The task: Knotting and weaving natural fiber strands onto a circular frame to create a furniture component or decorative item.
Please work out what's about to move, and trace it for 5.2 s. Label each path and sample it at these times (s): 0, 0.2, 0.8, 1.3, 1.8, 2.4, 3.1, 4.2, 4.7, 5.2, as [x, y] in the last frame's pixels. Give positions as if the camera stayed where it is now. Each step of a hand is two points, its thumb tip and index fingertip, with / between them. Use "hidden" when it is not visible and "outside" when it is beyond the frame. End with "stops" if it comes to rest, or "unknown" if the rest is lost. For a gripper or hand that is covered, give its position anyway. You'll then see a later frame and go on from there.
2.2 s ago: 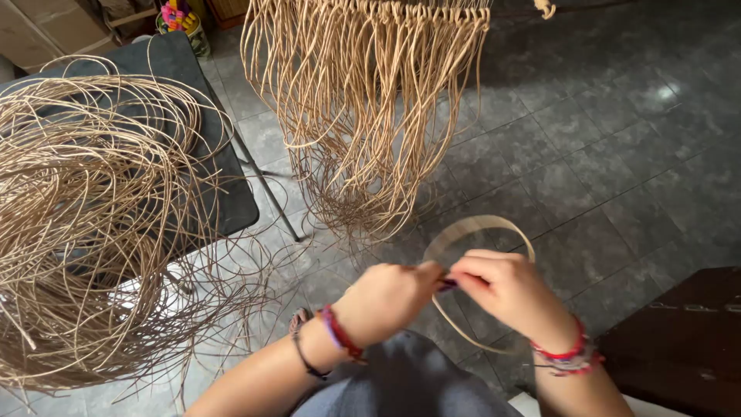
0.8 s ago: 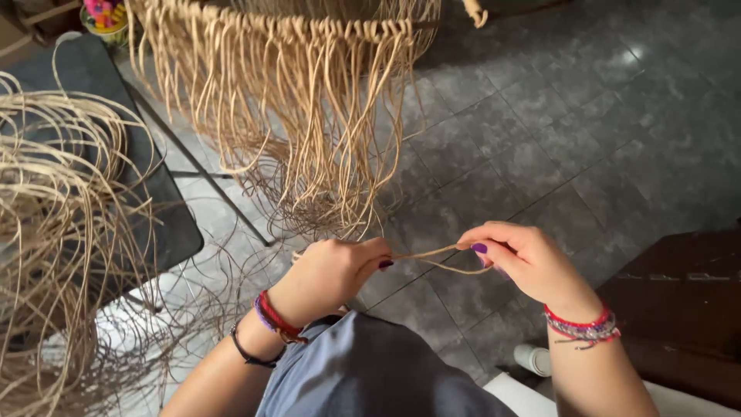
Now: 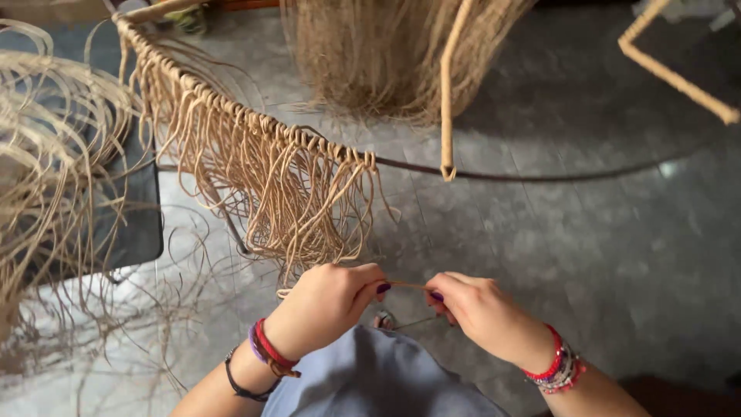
tan fiber strand: [408, 285] [420, 274] [395, 251] [406, 244] [398, 182] [397, 198] [393, 253] [360, 251] [354, 251] [301, 256]
left hand: [379, 287]/[382, 290] [389, 280]/[385, 288] [367, 266]/[367, 289] [350, 236]/[360, 213] [410, 231]/[387, 166] [385, 256]/[383, 261] [310, 184]/[321, 184] [313, 199]/[326, 157] [254, 208]/[264, 184] [85, 203]/[138, 174]
right hand: [443, 294]/[436, 309] [459, 278]/[452, 287] [432, 243]/[423, 247] [464, 230]/[438, 225] [410, 167]/[405, 169] [411, 266]/[392, 219] [394, 233]/[385, 231] [369, 217]/[363, 223] [371, 232]/[363, 228] [353, 233]/[347, 232]

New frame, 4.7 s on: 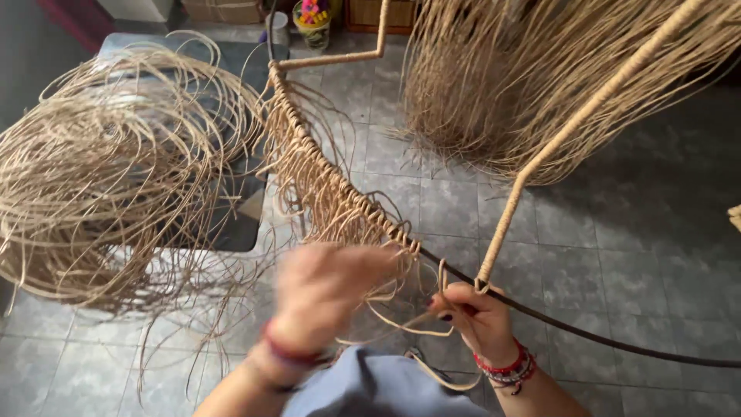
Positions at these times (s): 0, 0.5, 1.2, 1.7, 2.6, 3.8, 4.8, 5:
tan fiber strand: [431, 330] [387, 324] [413, 296] [448, 304] [414, 283] [408, 253] hidden hidden
left hand: [362, 275]/[377, 261] [246, 238]/[290, 231] [409, 206]/[387, 253] [441, 184]/[415, 234] [360, 290]/[364, 328] [351, 297]/[357, 277] [43, 248]/[44, 222] [0, 204]/[19, 189]
right hand: [446, 311]/[438, 301] [432, 311]/[425, 303] [428, 318]/[436, 311] [445, 337]/[429, 325] [437, 294]/[440, 272] [399, 307]/[387, 297] [87, 200]/[79, 185] [68, 155]/[51, 151]

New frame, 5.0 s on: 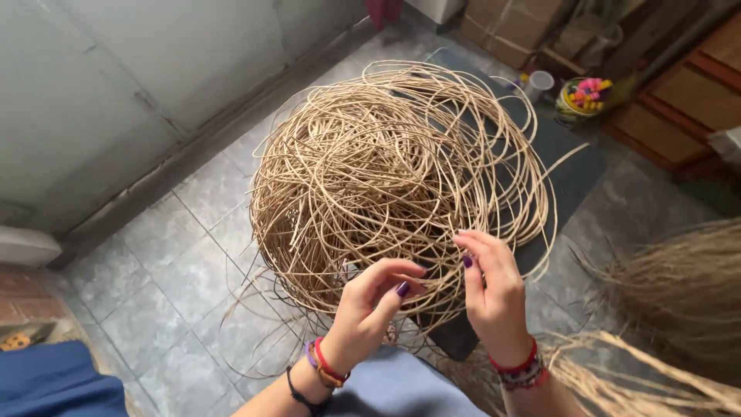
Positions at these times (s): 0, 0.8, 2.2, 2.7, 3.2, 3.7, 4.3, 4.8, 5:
tan fiber strand: hidden [363, 211] [441, 323] [483, 293] [484, 278] [508, 262] [480, 274] [509, 306] [494, 276]
left hand: [404, 288]/[419, 274] [382, 224]/[423, 259] [479, 253]/[494, 278] [471, 271]/[484, 280] [468, 235]/[477, 248] [468, 196]/[476, 219] [507, 310]/[507, 332] [480, 253]/[488, 275] [496, 289]/[494, 310]
right hand: [474, 260]/[457, 239] [411, 218]/[407, 226] [481, 307]/[469, 298] [504, 319]/[489, 329] [534, 350]/[518, 340] [567, 386]/[551, 370] [528, 357]/[522, 335] [545, 384]/[534, 365] [541, 393]/[534, 372]

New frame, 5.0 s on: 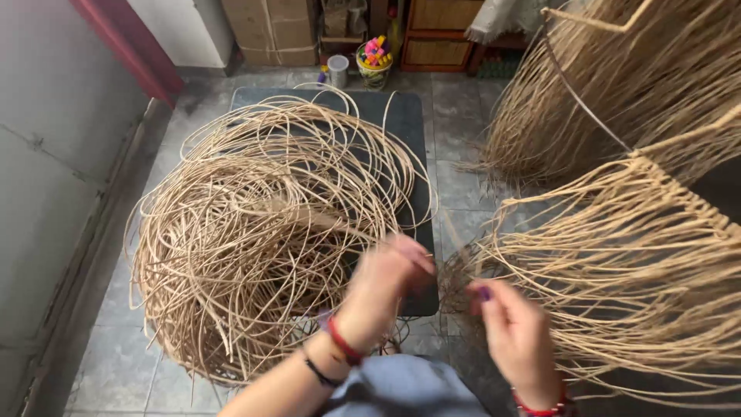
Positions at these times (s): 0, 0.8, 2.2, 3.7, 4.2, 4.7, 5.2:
tan fiber strand: [399, 246] [510, 389] outside outside outside outside outside
left hand: [406, 255]/[417, 270] [512, 378]/[532, 389] outside outside outside outside outside
right hand: [490, 296]/[476, 286] [523, 411]/[499, 414] outside outside outside outside outside

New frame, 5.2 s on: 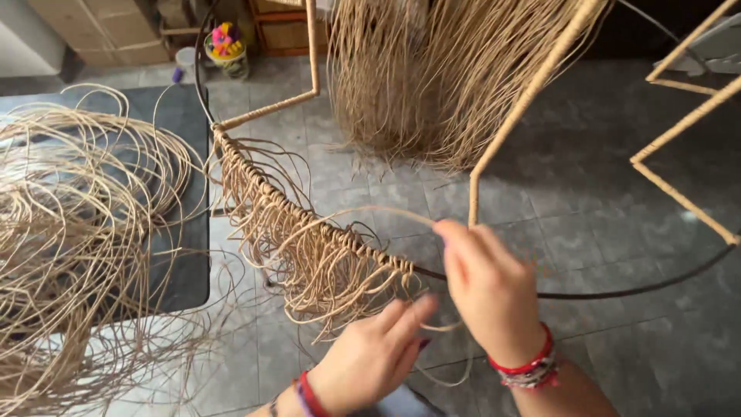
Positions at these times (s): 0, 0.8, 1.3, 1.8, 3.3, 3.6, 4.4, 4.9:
tan fiber strand: [405, 214] [423, 309] [420, 318] [409, 330] [346, 344] [361, 331] [343, 274] [355, 267]
left hand: [419, 343]/[428, 315] [425, 393]/[418, 389] [420, 292]/[409, 277] [389, 356]/[395, 335] [259, 290]/[272, 273] [302, 305]/[316, 283] [345, 244]/[360, 250] [347, 212]/[355, 227]
right hand: [457, 246]/[440, 232] [439, 339]/[425, 320] [426, 333]/[426, 318] [426, 327]/[420, 328] [400, 315]/[400, 303] [398, 307]/[387, 300] [391, 316]/[400, 300] [386, 316]/[388, 295]

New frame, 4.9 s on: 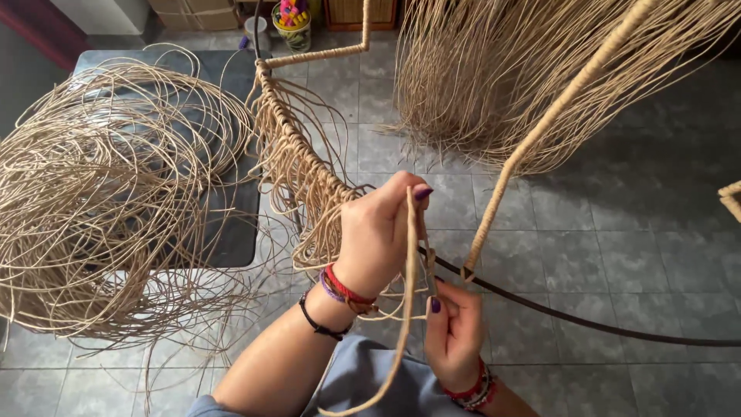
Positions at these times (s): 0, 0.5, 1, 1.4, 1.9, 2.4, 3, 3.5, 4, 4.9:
tan fiber strand: [412, 249] [434, 243] [415, 298] [395, 290] [436, 310] [457, 257] hidden hidden hidden hidden
tan fiber strand: hidden hidden hidden hidden hidden hidden hidden hidden [7, 176] [110, 195]
left hand: [419, 189]/[422, 206] [415, 193]/[424, 202] [381, 318]/[384, 344] [350, 318]/[364, 339] [447, 295]/[481, 259] [425, 316]/[453, 300] [117, 320]/[124, 302] [25, 267]/[20, 235] outside/[30, 171] [111, 196]/[111, 194]
right hand: [435, 305]/[439, 283] [435, 304]/[437, 285] [418, 334]/[422, 333] [450, 282]/[448, 279] [505, 256]/[498, 258] [460, 313]/[437, 292] [194, 318]/[178, 295] [52, 227]/[30, 202] outside/[27, 213] [86, 157]/[82, 155]

